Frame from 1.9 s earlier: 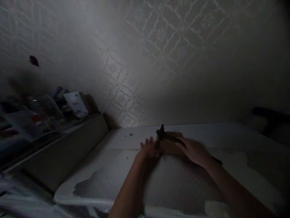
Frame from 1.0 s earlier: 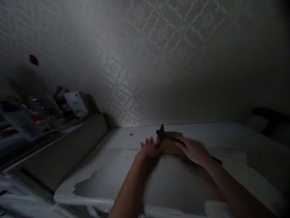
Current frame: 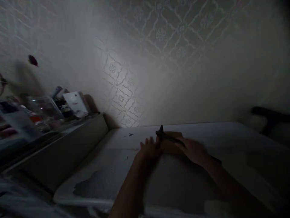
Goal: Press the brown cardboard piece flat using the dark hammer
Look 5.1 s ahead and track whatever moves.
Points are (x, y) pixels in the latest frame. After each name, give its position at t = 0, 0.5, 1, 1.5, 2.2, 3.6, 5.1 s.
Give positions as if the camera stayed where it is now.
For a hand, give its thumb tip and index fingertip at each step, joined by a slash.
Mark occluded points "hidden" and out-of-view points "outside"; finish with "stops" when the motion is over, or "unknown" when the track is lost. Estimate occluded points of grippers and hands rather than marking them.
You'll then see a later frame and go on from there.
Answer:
dark hammer: (184, 145) (184, 145) (184, 145) (184, 145) (187, 142) (199, 150) (199, 150)
small metal nail: (125, 136) (125, 136) (125, 136) (125, 136) (125, 136) (126, 136) (162, 138)
right hand: (176, 143)/(175, 141) (177, 143)/(176, 141) (176, 143)/(175, 140) (176, 143)/(175, 140) (180, 140)/(179, 137) (171, 149)/(168, 144) (171, 149)/(168, 145)

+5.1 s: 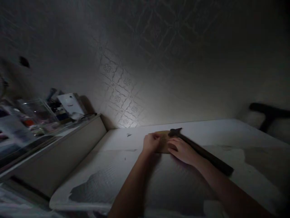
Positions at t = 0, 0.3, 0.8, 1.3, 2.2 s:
left hand: (159, 138)/(160, 138) (158, 139)/(160, 139) (156, 144)/(157, 142) (156, 141)/(156, 141) (159, 141)/(161, 140)

